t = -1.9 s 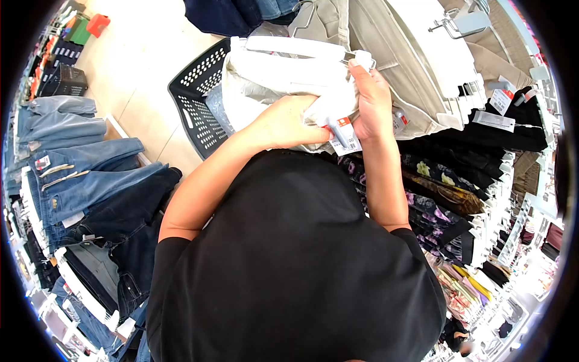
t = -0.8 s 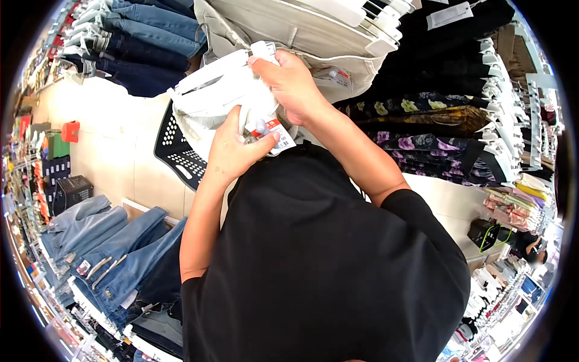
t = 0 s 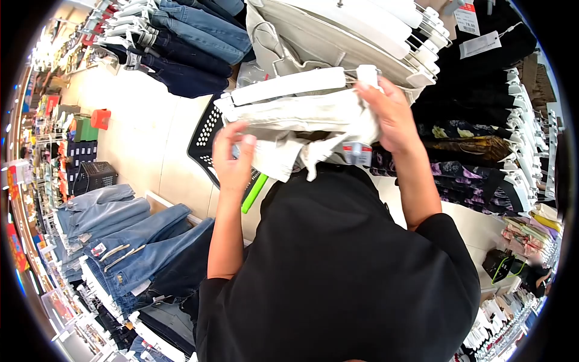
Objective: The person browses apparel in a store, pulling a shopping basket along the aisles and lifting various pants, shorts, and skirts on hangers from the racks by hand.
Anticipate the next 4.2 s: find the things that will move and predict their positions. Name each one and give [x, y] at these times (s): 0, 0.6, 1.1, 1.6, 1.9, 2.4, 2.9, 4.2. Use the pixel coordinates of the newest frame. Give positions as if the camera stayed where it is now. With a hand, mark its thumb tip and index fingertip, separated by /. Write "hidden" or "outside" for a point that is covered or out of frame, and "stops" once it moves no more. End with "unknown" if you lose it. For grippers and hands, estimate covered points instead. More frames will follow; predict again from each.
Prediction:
light beige shorts on a white hanger: [299, 122] [310, 137] [318, 103] [328, 85] [316, 80] stops
dark shopping basket with a green handle: [210, 145] [210, 145] [210, 145] [210, 145] [226, 145] [203, 149] [182, 146] [140, 111]
left hand: [250, 139]/[243, 126] [231, 119]/[235, 108] [222, 43]/[232, 37] [227, 138]/[235, 131] [247, 189]/[252, 191] [222, 188]/[224, 197] [197, 166]/[203, 173] [141, 133]/[145, 139]
right hand: [361, 86]/[352, 82] [384, 148]/[385, 130] [430, 122]/[422, 102] [409, 122]/[424, 106] [291, 164]/[288, 157] [237, 152]/[238, 153] [200, 148]/[207, 145] [145, 107]/[143, 104]

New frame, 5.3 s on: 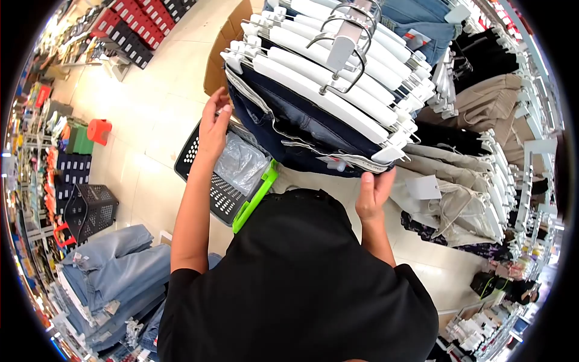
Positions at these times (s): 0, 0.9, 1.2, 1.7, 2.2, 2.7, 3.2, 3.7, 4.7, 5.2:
dark denim shorts with a striped waistband on a hanger: [303, 131] [304, 140] [302, 142] [304, 147] [307, 145] [307, 144] [308, 146] [309, 147] [309, 142] [254, 166]
left hand: [228, 106]/[224, 91] [245, 116]/[245, 104] [235, 122]/[239, 117] [232, 129]/[235, 128] [231, 131]/[235, 128] [229, 132]/[233, 131] [229, 135]/[234, 132] [229, 139]/[234, 136] [225, 183]/[226, 170] [194, 157]/[194, 145]
right hand: [366, 174]/[379, 152] [330, 175]/[385, 166] [333, 182]/[381, 170] [336, 187]/[370, 171] [338, 190]/[366, 172] [335, 188]/[364, 171] [336, 188]/[365, 172] [331, 187]/[362, 169] [399, 169]/[392, 136] [287, 293]/[304, 257]

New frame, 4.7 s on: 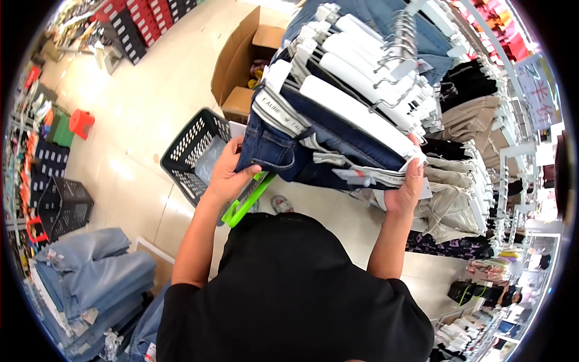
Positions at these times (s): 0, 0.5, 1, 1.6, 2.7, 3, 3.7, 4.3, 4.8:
dark denim shorts with a striped waistband on a hanger: [321, 145] [292, 165] [236, 201] [223, 222] [259, 231] [236, 216] [284, 225] [291, 218] [237, 233]
left hand: [261, 169]/[261, 157] [222, 143]/[222, 131] [176, 186]/[175, 178] [173, 229]/[169, 222] [258, 268]/[234, 241] [236, 279]/[207, 225] [267, 297]/[295, 264] [298, 293]/[319, 264] [232, 292]/[226, 227]
right hand: [419, 157]/[409, 136] [364, 253]/[381, 213] [299, 273]/[294, 267] [277, 271]/[267, 260] [296, 275]/[289, 269] [296, 279]/[277, 275] [316, 217]/[301, 202] [321, 188]/[307, 181] [275, 266]/[264, 247]

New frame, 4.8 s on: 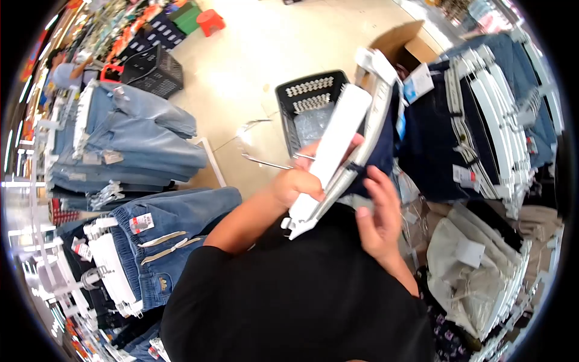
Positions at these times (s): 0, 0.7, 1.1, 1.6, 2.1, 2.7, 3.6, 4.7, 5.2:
dark shopping basket with a green handle: [312, 113] [312, 113] [312, 113] [312, 113] [312, 113] [312, 113] [312, 113] [359, 121] [342, 111]
dark denim shorts with a striped waistband on a hanger: [366, 145] [338, 128] [338, 124] [365, 145] [395, 125] [395, 128] [440, 188] [430, 142] [430, 142]
left hand: [314, 197]/[355, 137] [328, 190]/[356, 105] [350, 186]/[368, 101] [359, 201]/[389, 131] [359, 222]/[403, 170] [372, 235]/[418, 181] [487, 198]/[493, 175] [383, 156]/[385, 140] [348, 163]/[345, 152]
right hand: [361, 207]/[368, 181] [355, 208]/[356, 183] [371, 205]/[372, 187] [384, 192]/[383, 167] [385, 165]/[375, 162] [381, 179]/[369, 175] [477, 259]/[485, 247] [470, 224]/[486, 228] [354, 153]/[358, 151]

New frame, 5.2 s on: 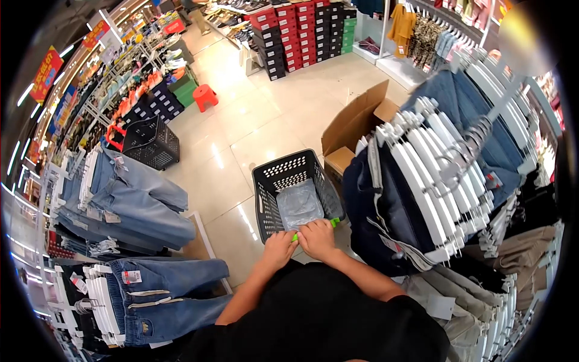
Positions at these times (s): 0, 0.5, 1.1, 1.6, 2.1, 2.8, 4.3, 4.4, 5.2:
dark shopping basket with a green handle: [294, 196] [236, 152] [213, 122] [257, 101] [290, 89] [284, 58] [355, 49] [358, 44] [376, 29]
left hand: [298, 242]/[295, 232] [278, 201]/[277, 192] [259, 164]/[258, 163] [254, 133]/[251, 137] [258, 100]/[259, 104] [269, 83]/[268, 85] [325, 50]/[325, 53] [331, 48]/[331, 52] [363, 45]/[362, 48]
right hand: [299, 234]/[304, 231] [280, 188]/[285, 190] [266, 157]/[270, 162] [259, 131]/[268, 139] [265, 103]/[270, 113] [277, 88]/[279, 93] [328, 50]/[328, 58] [334, 50]/[333, 58] [367, 50]/[366, 54]

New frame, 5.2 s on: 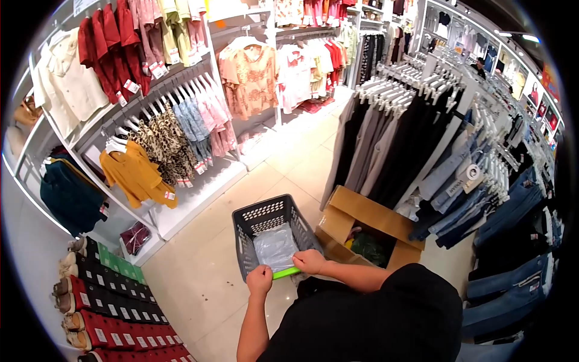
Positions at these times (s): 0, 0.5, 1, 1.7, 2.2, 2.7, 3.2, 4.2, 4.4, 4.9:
dark shopping basket with a green handle: [274, 238] [278, 203] [277, 172] [259, 157] [275, 145] [295, 135] [295, 124] [297, 106] [298, 104] [303, 104]
left hand: [268, 267]/[268, 269] [252, 238]/[253, 239] [250, 195]/[251, 199] [258, 184]/[254, 186] [263, 171]/[259, 172] [270, 150]/[265, 152] [273, 135]/[269, 138] [282, 114]/[281, 116] [283, 112]/[281, 113] [286, 108]/[285, 110]
right hand: [293, 260]/[297, 262] [278, 235]/[280, 238] [272, 197]/[274, 200] [267, 176]/[270, 179] [271, 161]/[272, 163] [280, 145]/[282, 152] [282, 134]/[284, 141] [291, 117]/[292, 121] [315, 105]/[319, 104] [349, 95]/[358, 96]

